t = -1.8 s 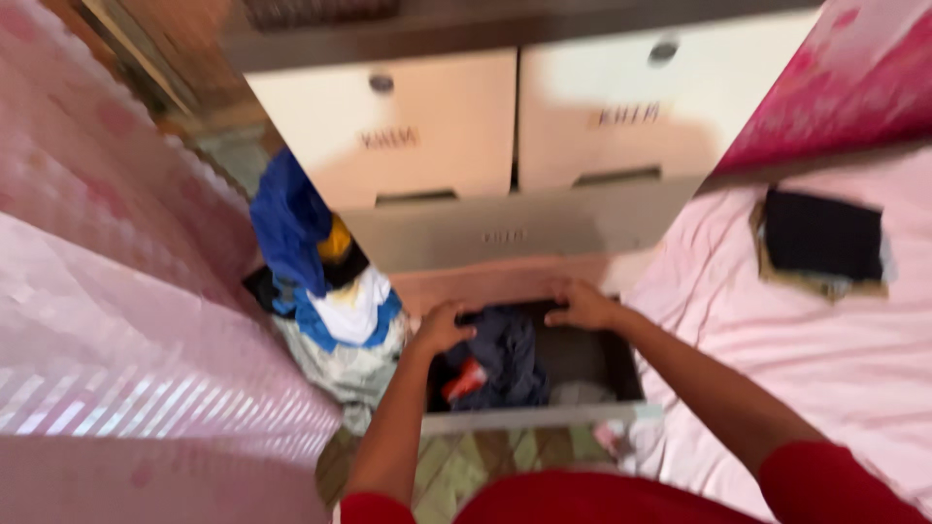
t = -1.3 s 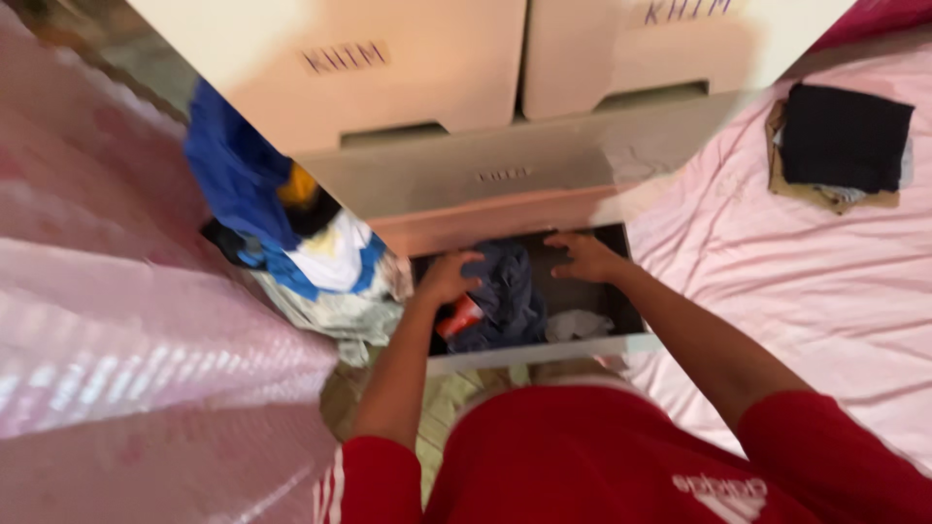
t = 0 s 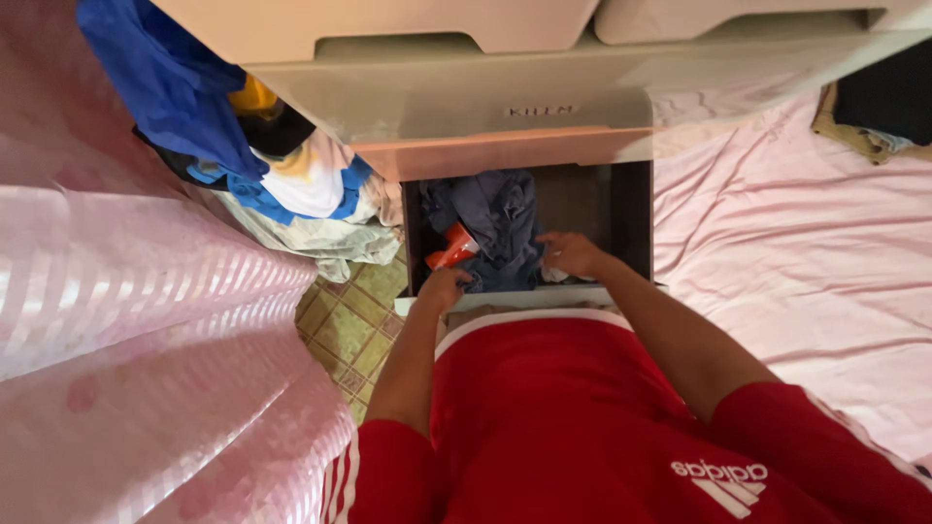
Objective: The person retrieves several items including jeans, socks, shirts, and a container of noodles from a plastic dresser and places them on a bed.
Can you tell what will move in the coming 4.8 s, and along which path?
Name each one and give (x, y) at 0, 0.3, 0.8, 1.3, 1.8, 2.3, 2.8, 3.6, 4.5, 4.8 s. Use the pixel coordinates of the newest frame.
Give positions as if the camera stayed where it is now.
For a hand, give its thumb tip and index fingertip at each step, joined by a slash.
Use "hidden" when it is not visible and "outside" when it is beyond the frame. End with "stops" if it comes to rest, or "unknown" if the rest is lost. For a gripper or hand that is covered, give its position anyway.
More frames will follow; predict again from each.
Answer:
blue denim jeans: (497, 233) (497, 233) (501, 231) (503, 238) (506, 235) (528, 245) (539, 237) (527, 222) (530, 224) (518, 232)
left hand: (463, 293)/(470, 278) (466, 302)/(469, 273) (468, 291)/(468, 286) (454, 278)/(453, 279) (473, 248)/(475, 246) (532, 224)/(542, 225) (533, 275)/(536, 288) (466, 272)/(453, 224) (549, 248)/(550, 236) (475, 231)/(491, 235)
right hand: (543, 265)/(536, 246) (538, 281)/(533, 256) (548, 286)/(545, 262) (552, 281)/(548, 261) (559, 272)/(559, 248) (559, 269)/(552, 214) (538, 231)/(522, 200) (587, 216)/(592, 192) (585, 252)/(576, 217) (599, 241)/(598, 216)

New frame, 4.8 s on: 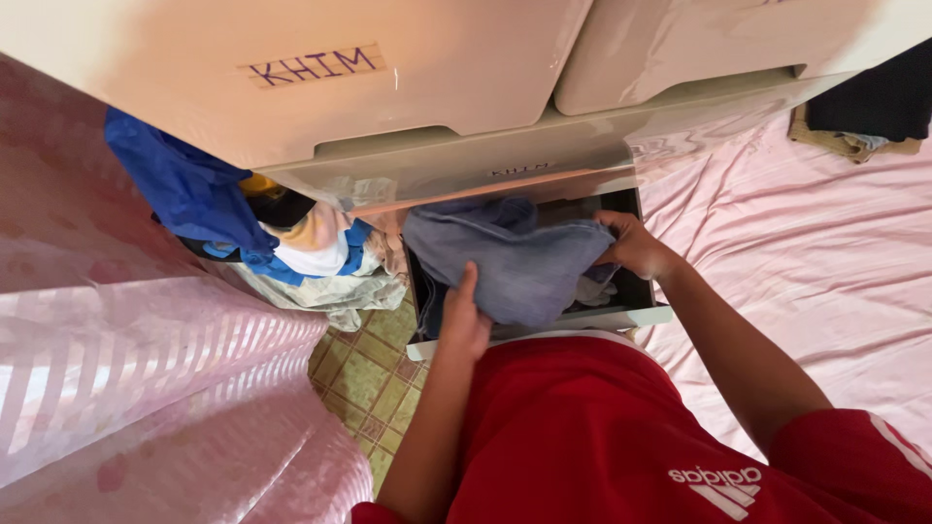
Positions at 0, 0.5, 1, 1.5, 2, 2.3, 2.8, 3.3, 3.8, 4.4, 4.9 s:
blue denim jeans: (510, 262) (493, 280) (505, 249) (503, 240) (418, 243) (323, 295) (204, 510) outside outside outside outside
left hand: (468, 265)/(484, 266) (438, 247)/(446, 235) (434, 252)/(443, 232) (403, 279)/(408, 253) (333, 325)/(333, 291) (261, 421)/(251, 373) outside outside outside outside outside
right hand: (587, 264)/(583, 240) (560, 271)/(533, 226) (583, 216)/(561, 163) (592, 194)/(590, 168) (506, 181)/(492, 183) (401, 201)/(382, 220) (241, 380)/(236, 387) outside outside outside outside

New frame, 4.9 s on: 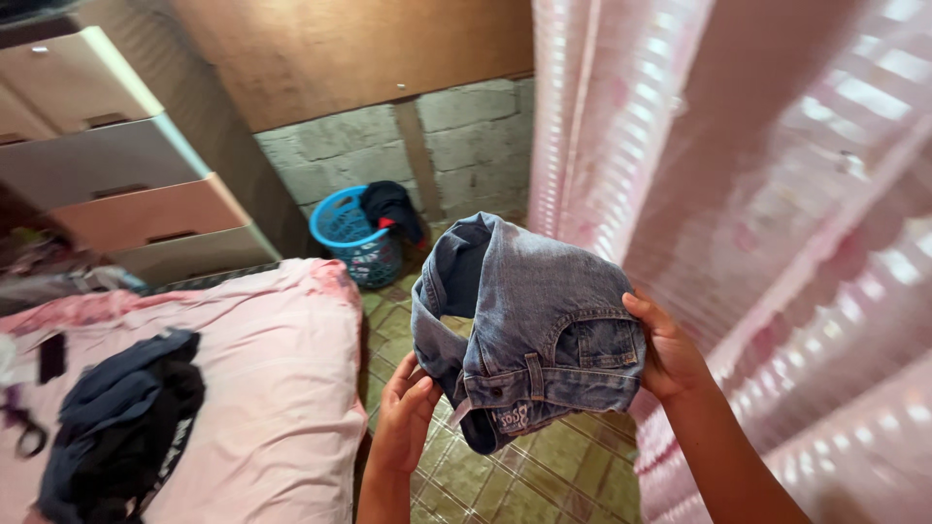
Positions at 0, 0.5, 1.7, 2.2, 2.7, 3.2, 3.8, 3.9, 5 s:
blue denim jeans: (527, 327) (408, 335) (181, 359) (125, 361) (51, 361) outside outside outside (42, 308)
left hand: (427, 379)/(433, 344) (297, 417)/(301, 381) outside outside outside outside outside outside outside
right hand: (628, 298)/(603, 286) (460, 278)/(438, 271) (198, 238)/(174, 225) (129, 228)/(102, 225) (59, 227)/(27, 229) outside outside outside outside

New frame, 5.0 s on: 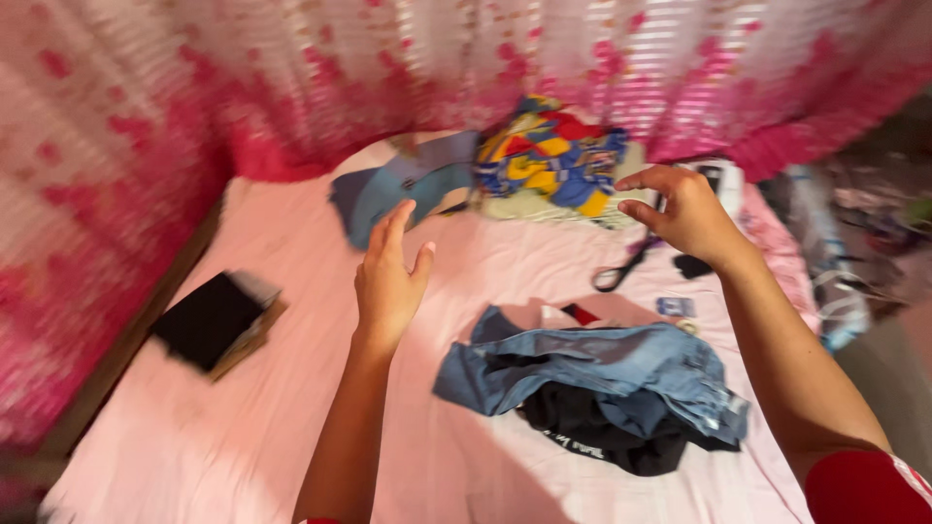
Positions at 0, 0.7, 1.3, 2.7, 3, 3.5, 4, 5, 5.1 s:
left hand: (429, 247)/(407, 201) (279, 411)/(230, 375) outside unknown
right hand: (624, 211)/(620, 187) (462, 270)/(437, 225) (176, 463)/(113, 423) outside outside outside outside outside outside

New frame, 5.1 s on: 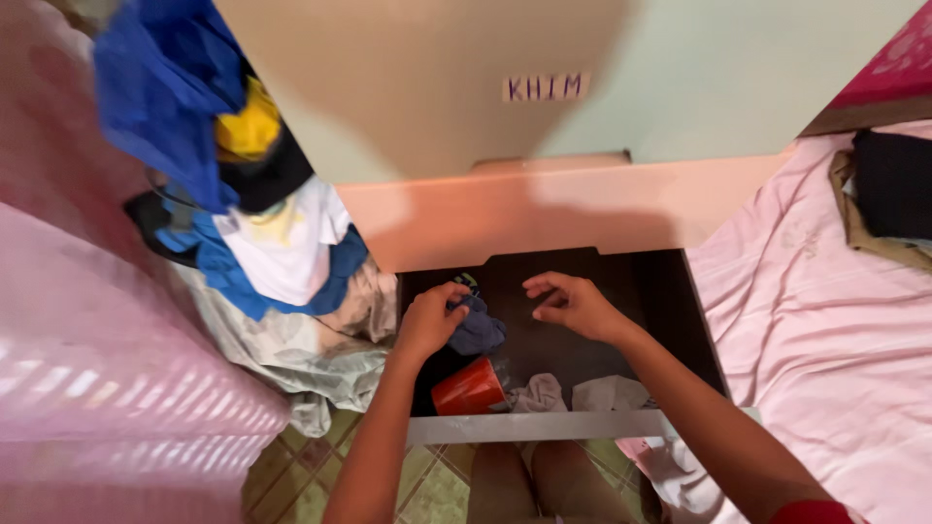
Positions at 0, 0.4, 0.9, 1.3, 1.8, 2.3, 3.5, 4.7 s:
pale pink sock: (539, 393) (539, 393) (539, 393) (546, 377) (528, 316) (589, 314) (716, 189) (854, 47)
bunch of dark blue, black and green socks: (473, 323) (473, 323) (475, 330) (479, 324) (479, 329) (515, 322) (606, 267) (730, 231)
left hand: (466, 312)/(464, 291) (455, 344)/(457, 324) (454, 373)/(470, 342) (452, 364)/(472, 306) (469, 343)/(482, 322) (494, 335)/(509, 291) (607, 278)/(609, 206) (759, 133)/outside
right hand: (539, 315)/(528, 285) (533, 353)/(514, 323) (566, 415)/(528, 392) (559, 372)/(545, 366) (543, 319)/(543, 308) (603, 305)/(586, 278) (780, 177)/(762, 158) outside

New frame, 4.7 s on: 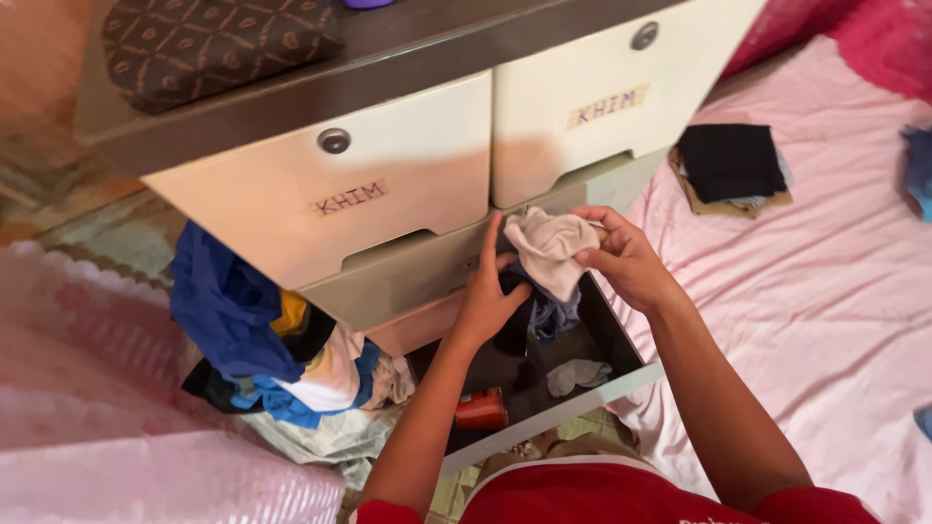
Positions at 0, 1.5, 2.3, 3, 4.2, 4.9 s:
pale pink sock: (550, 247) (266, 395) outside outside outside outside
bunch of dark blue, black and green socks: (548, 303) (290, 483) outside outside outside outside
left hand: (528, 288)/(497, 216) outside/(172, 520) outside outside outside outside
right hand: (577, 255)/(571, 214) (309, 403)/(277, 401) outside outside outside outside

